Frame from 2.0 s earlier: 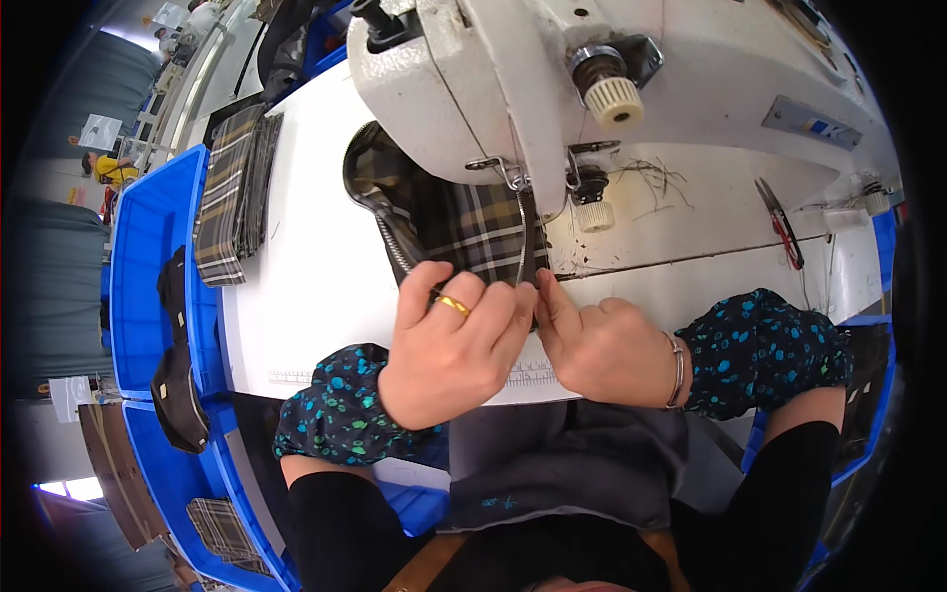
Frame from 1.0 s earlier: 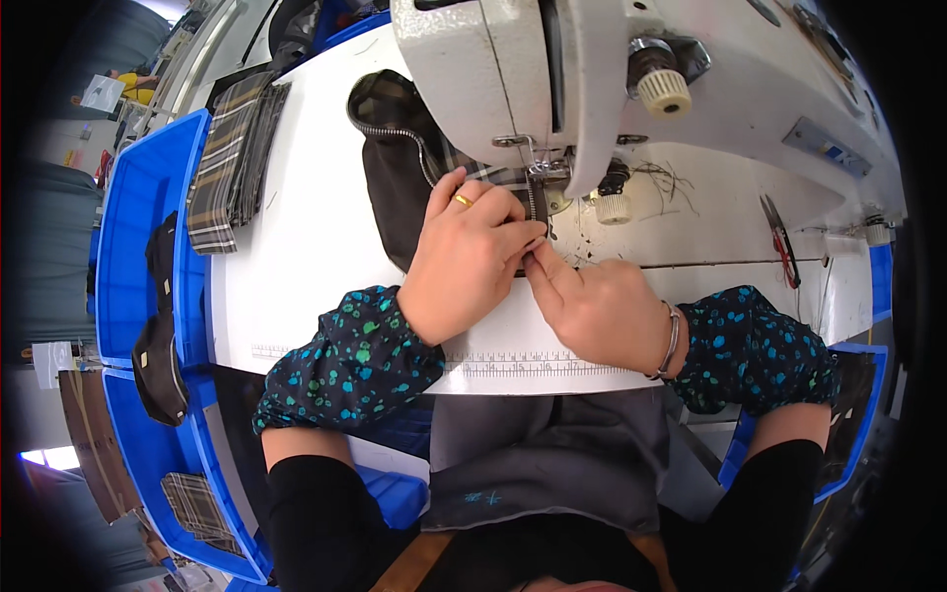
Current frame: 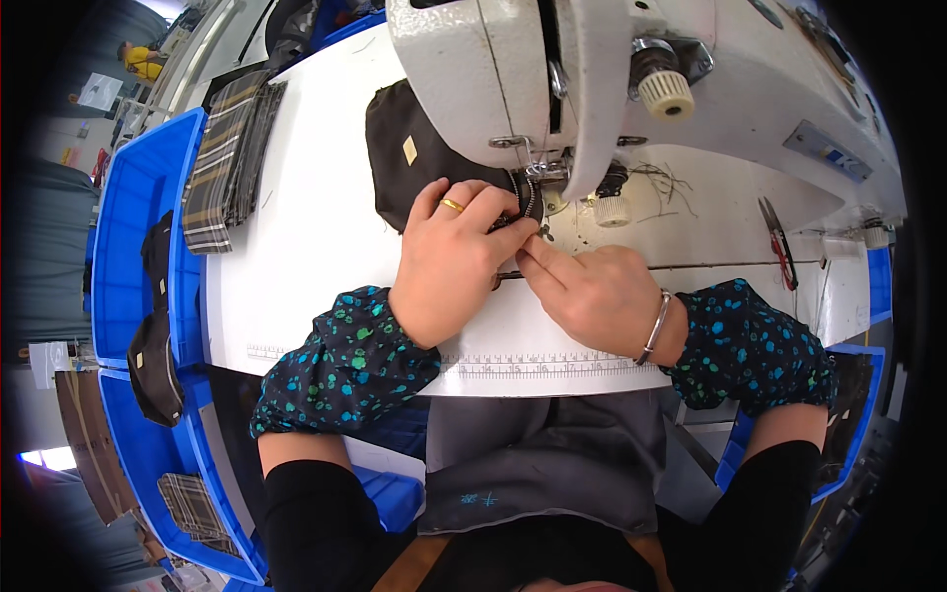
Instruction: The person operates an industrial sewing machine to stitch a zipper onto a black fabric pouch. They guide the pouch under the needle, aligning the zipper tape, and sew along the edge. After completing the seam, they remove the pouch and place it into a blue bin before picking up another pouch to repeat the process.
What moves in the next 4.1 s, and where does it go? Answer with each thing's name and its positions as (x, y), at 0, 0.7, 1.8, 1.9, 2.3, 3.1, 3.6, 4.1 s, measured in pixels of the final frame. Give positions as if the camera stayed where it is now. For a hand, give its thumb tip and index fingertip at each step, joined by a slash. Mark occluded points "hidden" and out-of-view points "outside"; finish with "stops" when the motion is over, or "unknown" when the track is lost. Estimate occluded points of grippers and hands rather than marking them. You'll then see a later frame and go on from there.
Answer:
black zippered fabric pouch: (429, 167) (409, 195) (402, 211) (403, 211) (403, 217) (413, 230) (407, 220) (403, 208)
left hand: (500, 246)/(526, 223) (507, 236)/(523, 204) (508, 237)/(520, 212) (509, 239)/(521, 214) (519, 232)/(514, 222) (497, 266)/(531, 239) (510, 243)/(533, 218) (497, 243)/(526, 209)
right hand: (550, 289)/(535, 257) (552, 257)/(546, 239) (529, 301)/(528, 280) (530, 304)/(528, 282) (537, 289)/(539, 271) (548, 309)/(531, 276) (545, 292)/(538, 261) (546, 274)/(540, 245)

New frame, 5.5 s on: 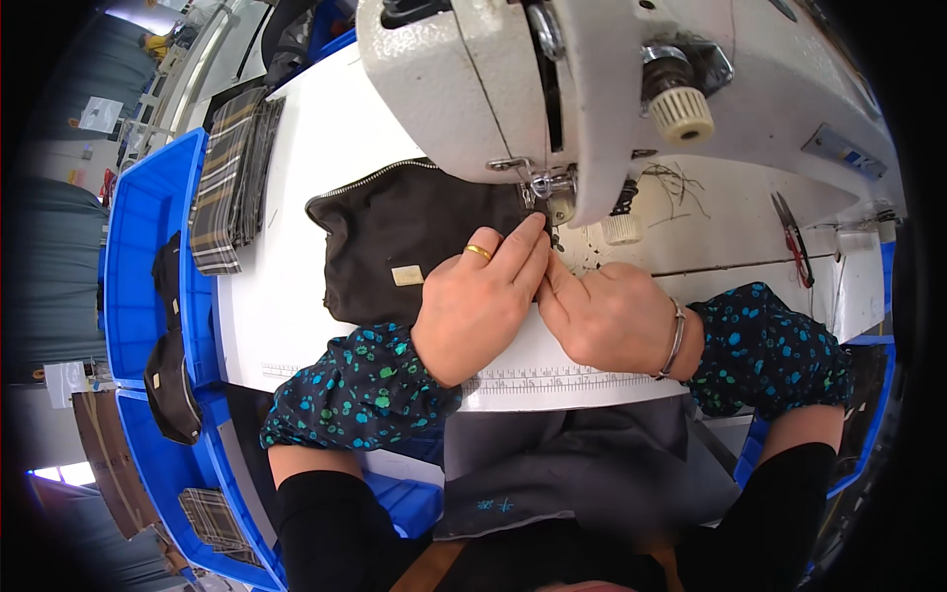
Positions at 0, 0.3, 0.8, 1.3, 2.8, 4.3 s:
left hand: (513, 283)/(540, 233) (516, 273)/(539, 223) (513, 272)/(535, 221) (517, 262)/(537, 212) (523, 260)/(539, 214) (524, 246)/(535, 198)
right hand: (563, 309)/(560, 280) (562, 308)/(562, 279) (560, 310)/(559, 284) (560, 311)/(554, 277) (563, 302)/(560, 273) (566, 294)/(549, 260)

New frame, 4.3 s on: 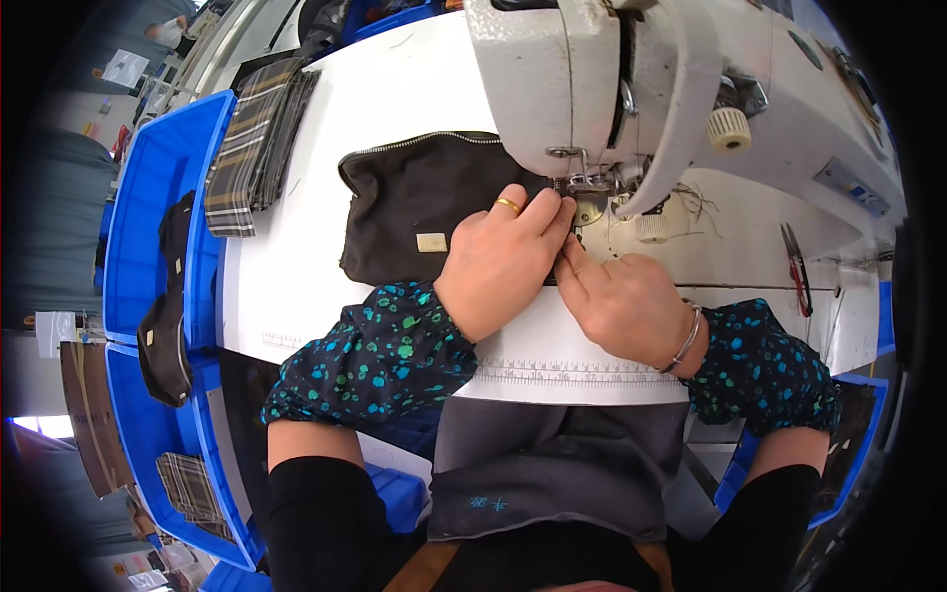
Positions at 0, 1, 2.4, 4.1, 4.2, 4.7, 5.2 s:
black zippered fabric pouch: (440, 204) (437, 213) (442, 198) (477, 293) (482, 306) (463, 280) (483, 296)
left hand: (546, 244)/(563, 199) (532, 268)/(563, 238) (536, 252)/(558, 226) (539, 237)/(550, 209) (538, 244)/(546, 211) (521, 262)/(551, 225) (553, 276)/(562, 227)
right hand: (581, 295)/(569, 260) (575, 311)/(569, 279) (575, 301)/(568, 264) (561, 298)/(559, 279) (555, 298)/(560, 286) (556, 339)/(555, 326) (574, 341)/(583, 325)

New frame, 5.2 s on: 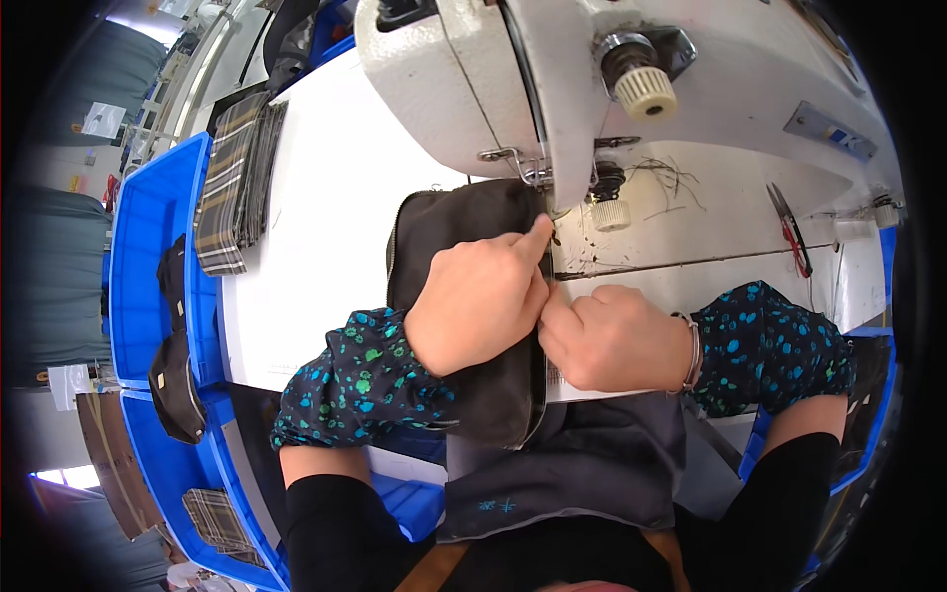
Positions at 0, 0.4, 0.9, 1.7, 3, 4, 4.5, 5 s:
black zippered fabric pouch: (466, 303) (466, 293) (469, 290) (457, 292) (460, 237) (456, 201) (457, 197) (428, 157)
left hand: (533, 274)/(536, 224) (528, 288)/(542, 254) (532, 274)/(533, 241) (403, 270)/(381, 274) (523, 303)/(538, 281) (503, 298)/(519, 276) (504, 291)/(529, 270) (506, 225)/(521, 199)
right hand: (563, 337)/(571, 320) (568, 335)/(578, 313) (572, 364)/(581, 345) (573, 365)/(578, 338) (567, 334)/(577, 312) (565, 298)/(570, 294) (564, 288)/(578, 290) (570, 247)/(560, 225)

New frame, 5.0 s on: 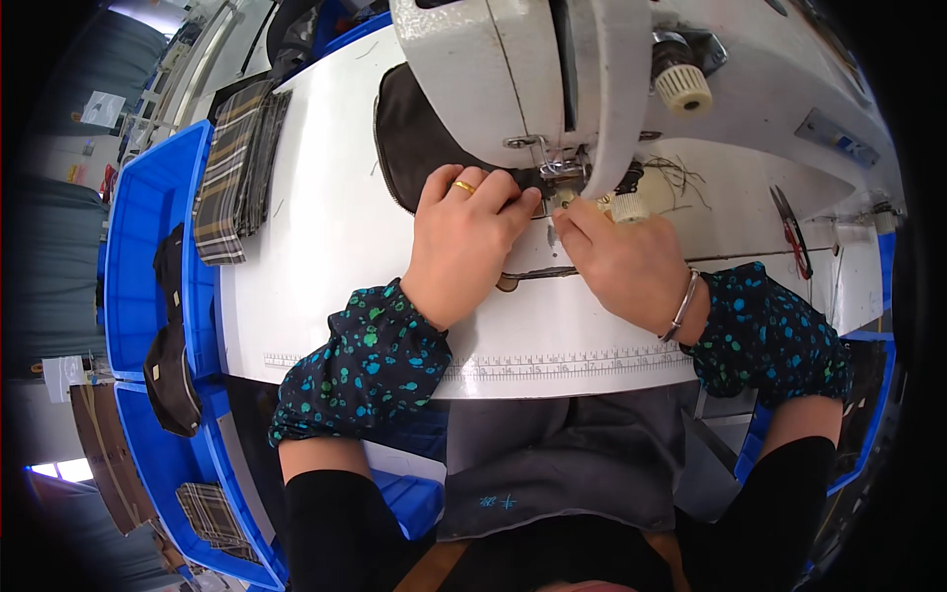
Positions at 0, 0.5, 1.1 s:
black zippered fabric pouch: (436, 148) (420, 154) (743, 402)
left hand: (513, 218)/(529, 193) (490, 226)/(513, 196) (545, 399)/(562, 397)
right hand: (576, 242)/(566, 220) (566, 255)/(569, 245) (763, 453)/(776, 417)

